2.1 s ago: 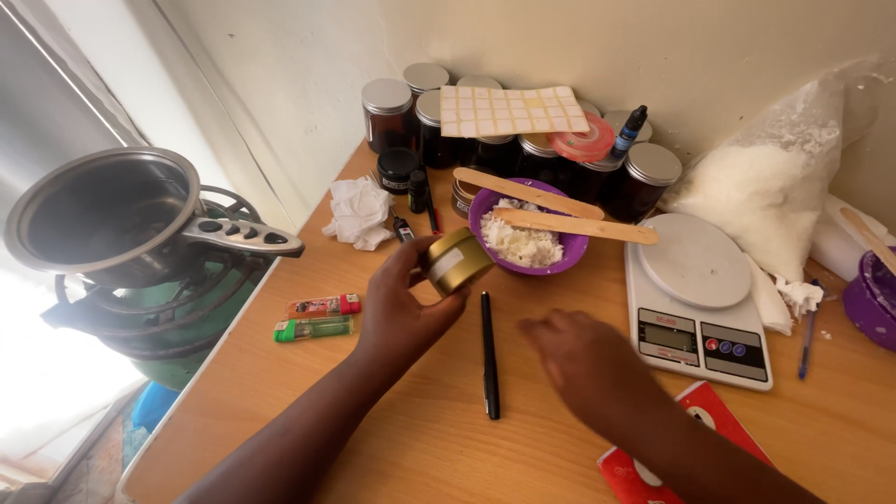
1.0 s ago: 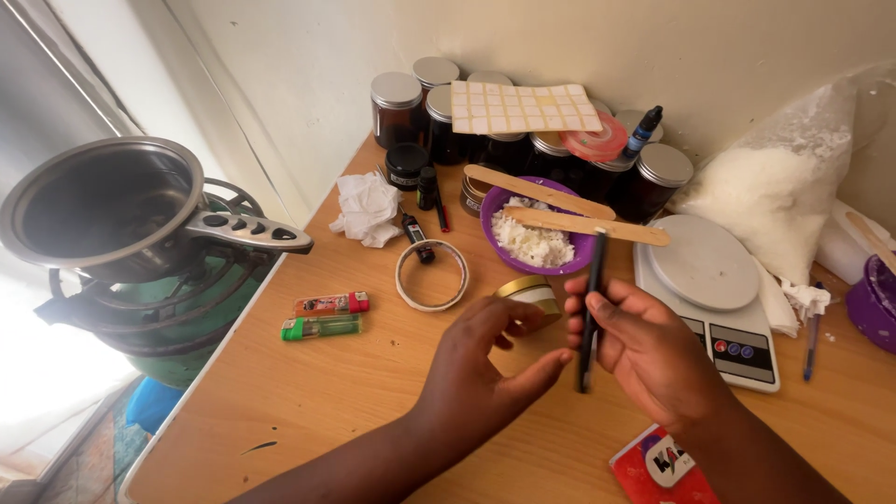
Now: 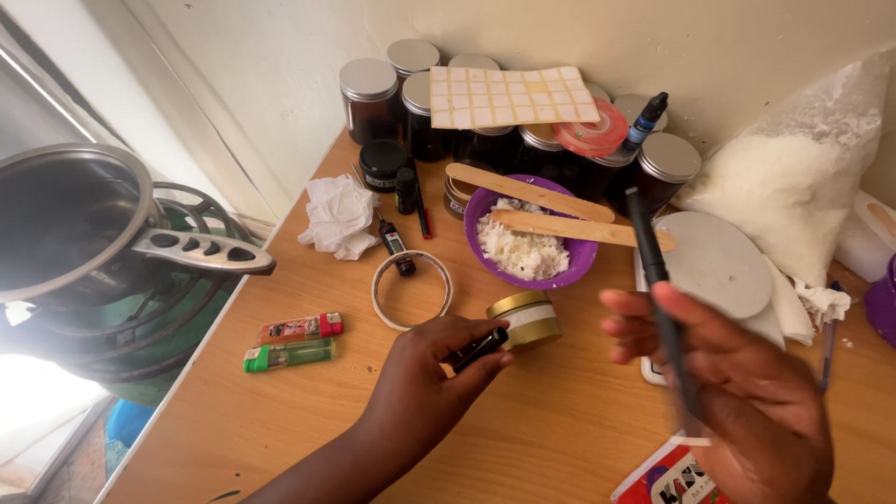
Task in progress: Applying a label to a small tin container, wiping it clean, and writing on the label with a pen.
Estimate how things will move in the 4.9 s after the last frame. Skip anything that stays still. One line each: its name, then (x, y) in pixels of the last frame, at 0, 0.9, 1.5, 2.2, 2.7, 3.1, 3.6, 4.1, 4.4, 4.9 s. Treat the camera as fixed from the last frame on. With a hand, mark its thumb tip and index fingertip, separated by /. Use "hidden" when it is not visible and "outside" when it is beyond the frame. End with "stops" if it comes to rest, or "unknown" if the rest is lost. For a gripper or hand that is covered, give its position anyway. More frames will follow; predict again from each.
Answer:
gold tin with white label: (525, 321) (525, 321) (525, 321) (525, 321) (525, 321) (525, 321) (525, 321) (525, 321) (513, 329) (492, 331)
black pen: (664, 308) (598, 334) (557, 351) (548, 381) (572, 393) (740, 359) (758, 317) (698, 295) (663, 262) (614, 325)
black pen cap with silver clip: (477, 349) (497, 386) (504, 395) (506, 442) (567, 457) (822, 397) (856, 357) (790, 312) (729, 244) (679, 318)
left hand: (510, 358)/(508, 322) (538, 400)/(541, 367) (538, 408)/(488, 424) (539, 414)/(545, 436) (499, 340)/(533, 384) (554, 463)/(544, 468) outside/(637, 501) (511, 366)/(477, 288) (501, 369)/(493, 312) (509, 358)/(499, 301)
right hand: (702, 376)/(666, 292) (556, 377)/(557, 354) (539, 375)/(540, 340) (533, 379)/(555, 367) (543, 358)/(548, 369) (741, 326)/(656, 306) (737, 269)/(660, 275) (618, 278)/(589, 263) (601, 262)/(577, 270) (547, 319)/(542, 325)

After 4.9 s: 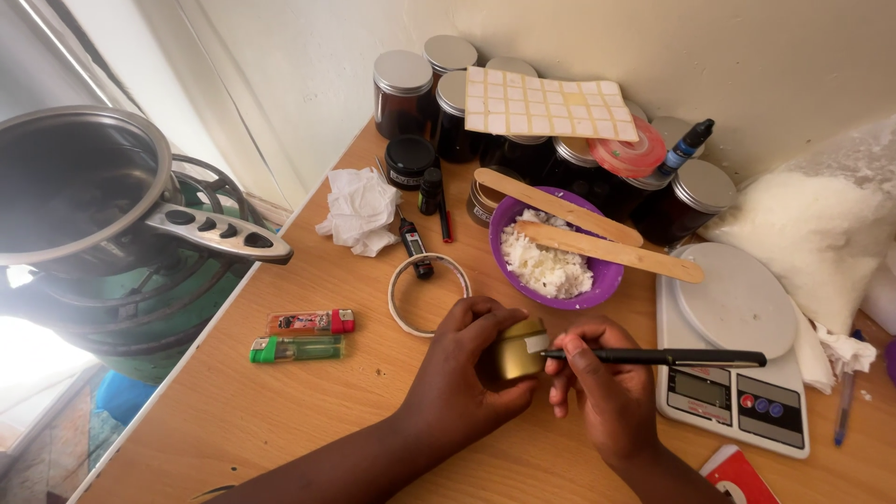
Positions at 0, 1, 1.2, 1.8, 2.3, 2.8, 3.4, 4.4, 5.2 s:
black pen: (644, 357) (575, 415) (578, 413) (590, 407) (599, 407) (693, 383) (694, 370) (648, 385) (648, 387)
black pen cap with silver clip: (717, 358) (581, 479) (585, 476) (609, 477) (621, 478) (774, 410) (770, 396) (721, 401) (720, 405)
left hand: (532, 380)/(526, 319) (536, 374)/(527, 344) (539, 376)/(529, 344) (530, 372)/(528, 332) (535, 378)/(527, 334) (534, 384)/(524, 327) (518, 384)/(512, 335) (532, 377)/(536, 325) (537, 376)/(539, 326)
right hand: (572, 342)/(565, 348) (535, 371)/(539, 373) (536, 370)/(541, 369) (536, 365)/(543, 360) (541, 363)/(550, 358) (630, 359)/(582, 336) (628, 327)/(614, 333) (558, 356)/(559, 360) (555, 356)/(559, 365)

